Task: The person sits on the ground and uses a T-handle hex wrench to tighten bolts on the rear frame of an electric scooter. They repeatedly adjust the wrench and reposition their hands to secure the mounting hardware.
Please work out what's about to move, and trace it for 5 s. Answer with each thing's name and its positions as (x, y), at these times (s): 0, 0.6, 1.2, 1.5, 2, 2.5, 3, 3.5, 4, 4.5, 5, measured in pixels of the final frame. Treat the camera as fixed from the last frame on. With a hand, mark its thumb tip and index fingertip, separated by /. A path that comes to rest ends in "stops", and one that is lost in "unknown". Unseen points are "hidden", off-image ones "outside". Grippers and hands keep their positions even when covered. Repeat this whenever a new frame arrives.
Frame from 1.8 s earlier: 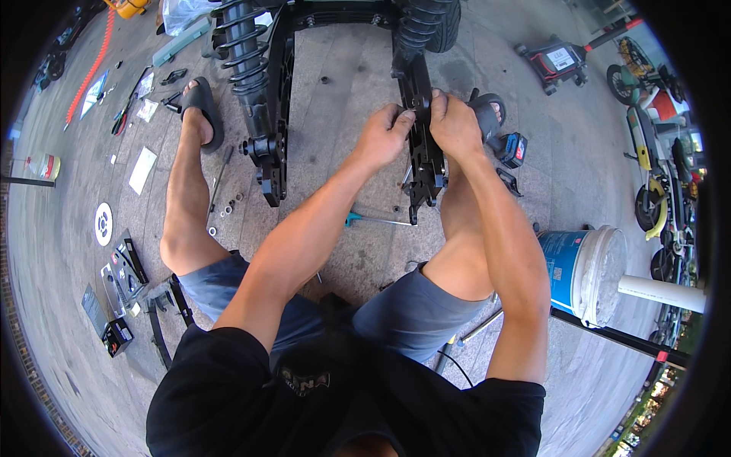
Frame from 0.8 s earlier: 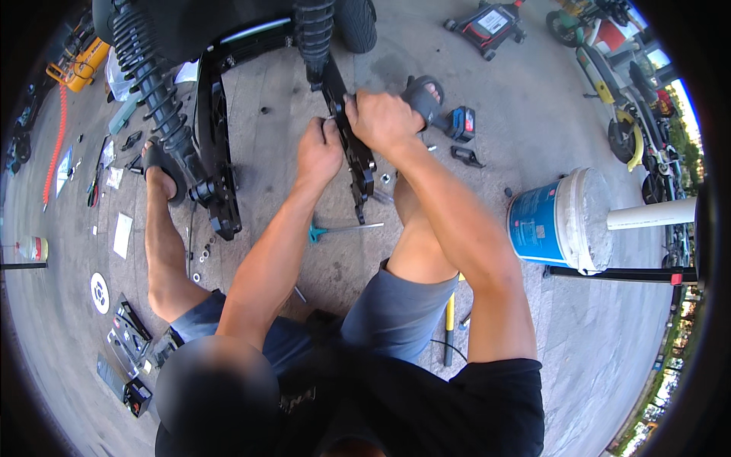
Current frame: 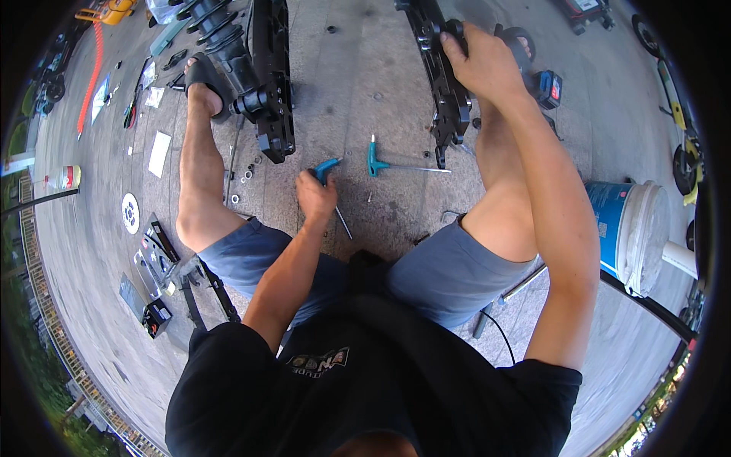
blue T-handle hex wrench: (324, 173) (335, 137) (323, 56) (333, 50) (410, 56) (388, 48) (374, 44) (367, 53) (385, 55) (346, 33) (356, 40)
left hand: (337, 179)/(319, 170) (361, 138)/(352, 127) (386, 63)/(379, 50) (387, 56)/(381, 45) (370, 49)/(363, 32) (333, 34)/(326, 23) (334, 16)/(329, 17) (334, 43)/(324, 35) (329, 49)/(332, 34) outside (323, 12)/(330, 10)
right hand: (445, 37)/(462, 34) (448, 40)/(466, 45) (448, 41)/(466, 51) (481, 74)/(483, 75) (364, 219)/(373, 173) outside (466, 54)/(467, 44) (483, 75)/(485, 68) (484, 88)/(482, 80) stops

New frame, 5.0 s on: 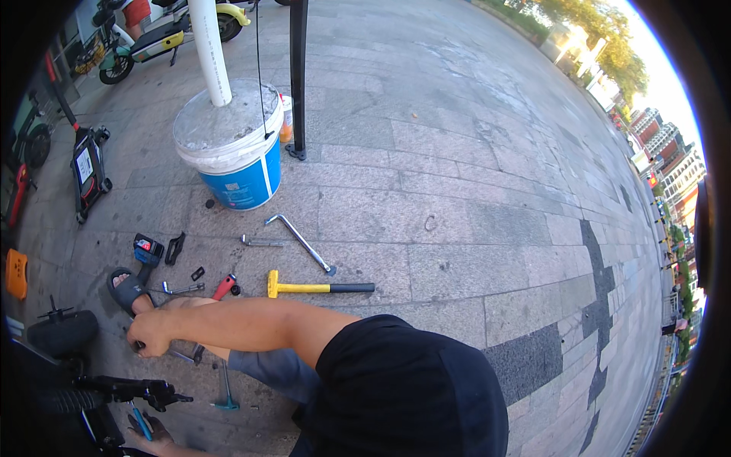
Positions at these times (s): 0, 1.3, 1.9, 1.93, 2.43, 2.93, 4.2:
left hand: (132, 427)/(130, 420) (154, 439)/(154, 422) (123, 419)/(127, 419) (124, 417)/(129, 419) (155, 412)/(141, 426) (162, 418)/(161, 420) (143, 413)/(142, 409)
right hand: (144, 357)/(142, 351) (155, 346)/(148, 338) (159, 340)/(149, 337) (158, 339)/(148, 336) (159, 334)/(150, 332) (164, 341)/(154, 338) (113, 378)/(109, 376)

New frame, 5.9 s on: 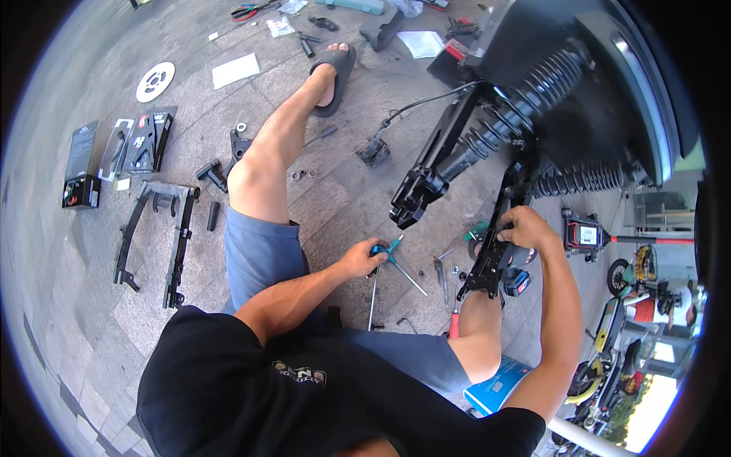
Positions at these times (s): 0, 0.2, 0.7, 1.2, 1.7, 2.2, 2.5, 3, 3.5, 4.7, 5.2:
blue T-handle hex wrench: (386, 255) (387, 255) (389, 256) (391, 256) (392, 253) (395, 256) (397, 258) (426, 251) (413, 249) (474, 217) (475, 208)
black shock mount bracket: (506, 231) (511, 227) (512, 233) (517, 239) (519, 238) (521, 237) (522, 236) (516, 229) (510, 224) stops
left hand: (387, 256)/(386, 246) (387, 254)/(387, 244) (391, 259)/(389, 247) (394, 262)/(395, 248) (397, 258)/(394, 244) (400, 262)/(397, 248) (401, 264)/(400, 250) (430, 259)/(431, 247) (413, 258)/(414, 245) (480, 218)/(480, 213) (478, 216)/(480, 206)
right hand: (503, 238)/(503, 228) (507, 240)/(505, 234) (508, 242)/(507, 237) (513, 243)/(512, 237) (519, 243)/(515, 235) (523, 245)/(517, 236) (524, 243)/(519, 230) (517, 242)/(512, 228) (504, 230)/(499, 219) (520, 226)/(517, 215) (519, 225)/(515, 216)

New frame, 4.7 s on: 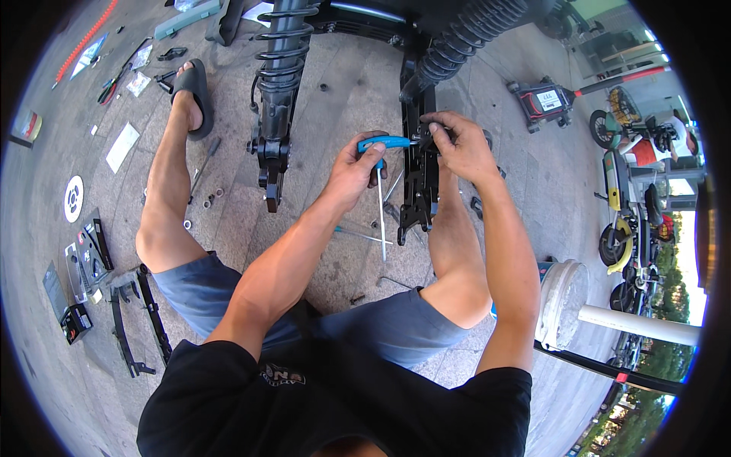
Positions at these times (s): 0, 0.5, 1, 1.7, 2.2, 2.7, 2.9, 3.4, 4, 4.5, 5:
blue T-handle hex wrench: (378, 146) (375, 136) (388, 140) (391, 120) (385, 132) (383, 132) (394, 134) (377, 122) (375, 122) (367, 137) (367, 119)
black shock mount bracket: (429, 135) (429, 134) (422, 133) (443, 136) stops
left hand: (383, 144)/(384, 137) (379, 143)/(382, 130) (383, 122)/(385, 117) (393, 135)/(369, 105) (382, 143)/(374, 119) (384, 138)/(360, 109) (391, 130)/(383, 114) (391, 120)/(374, 84) (379, 76)/(367, 61) (369, 184)/(357, 161) (394, 55)/(376, 60)
right hand: (435, 127)/(427, 116) (434, 127)/(426, 119) (421, 142)/(413, 111) (423, 54)/(437, 34) (381, 114)/(383, 112) (450, 135)/(443, 121) (491, 152)/(486, 144) (495, 170)/(488, 163) (498, 179)/(493, 170) (501, 183)/(495, 174) (499, 185)/(495, 173)

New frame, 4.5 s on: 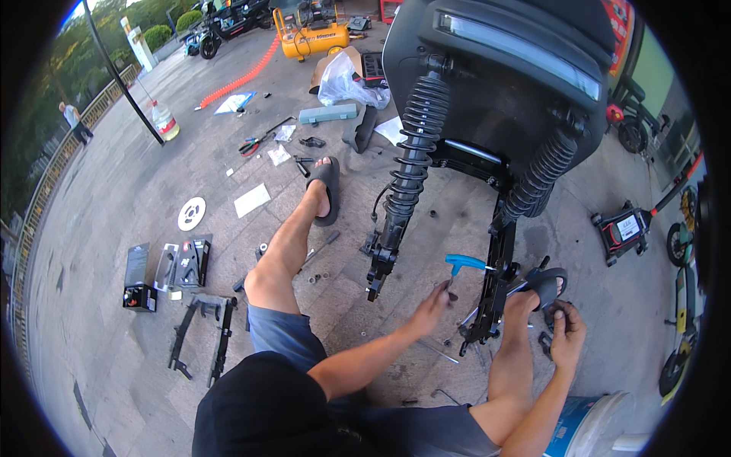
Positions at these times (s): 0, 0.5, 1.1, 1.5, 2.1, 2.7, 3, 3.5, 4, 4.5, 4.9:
blue T-handle hex wrench: (458, 264) (465, 251) (444, 253) (480, 270) (453, 259) (457, 251) (449, 302) (399, 350) (379, 353) (366, 310) (366, 310)
black shock mount bracket: (511, 271) (511, 271) (511, 271) (511, 271) (511, 271) (474, 257) (417, 317) (417, 317) (416, 321) (405, 339) (484, 275)
left hand: (451, 304)/(446, 282) (487, 196)/(473, 198) (429, 283)/(431, 276) (480, 223)/(482, 210) (440, 293)/(442, 285) (461, 200)/(452, 199) (441, 253)/(440, 259) (381, 299)/(384, 303) (366, 310)/(360, 302) (403, 330)/(414, 330) (484, 263)/(492, 264)
right hand: (559, 313)/(555, 305) (555, 314)/(554, 303) (559, 312)/(560, 300) (562, 315)/(561, 306) (564, 314)/(563, 304) (554, 314)/(554, 303) (544, 310)/(543, 301) (428, 337)/(436, 329) (408, 331)/(424, 322) (401, 355)/(420, 335) (518, 296)/(521, 281)

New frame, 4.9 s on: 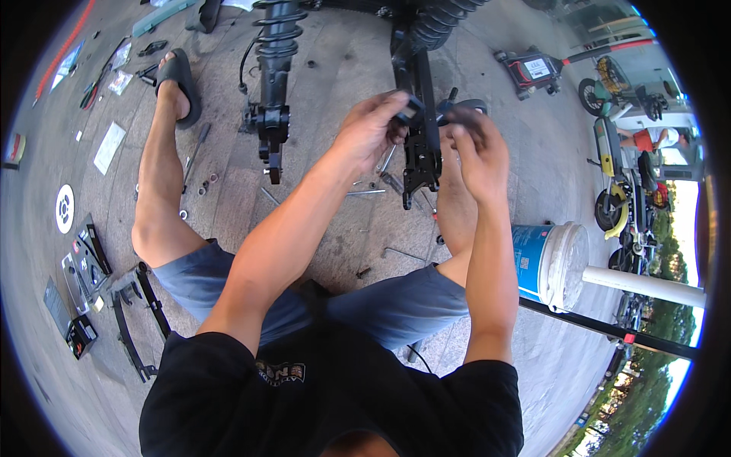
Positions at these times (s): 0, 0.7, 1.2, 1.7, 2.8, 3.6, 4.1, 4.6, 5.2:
black shock mount bracket: (410, 112) (438, 113) (431, 117) (435, 136) (433, 136) (434, 127) (443, 129) (442, 132) (438, 138)
left hand: (404, 98)/(411, 99) (419, 110)/(416, 104) (416, 134)/(418, 117) (411, 162)/(421, 140) (427, 132)/(426, 134) (335, 182)/(332, 180) (352, 187)/(353, 180) (361, 191)/(363, 182) (371, 192)/(374, 184)
right hand: (456, 131)/(455, 113) (437, 123)/(444, 110) (438, 132)/(442, 107) (449, 145)/(448, 124) (438, 152)/(438, 128) (438, 139)/(441, 126) (447, 142)/(453, 129) (440, 145)/(447, 117) (440, 152)/(445, 126)

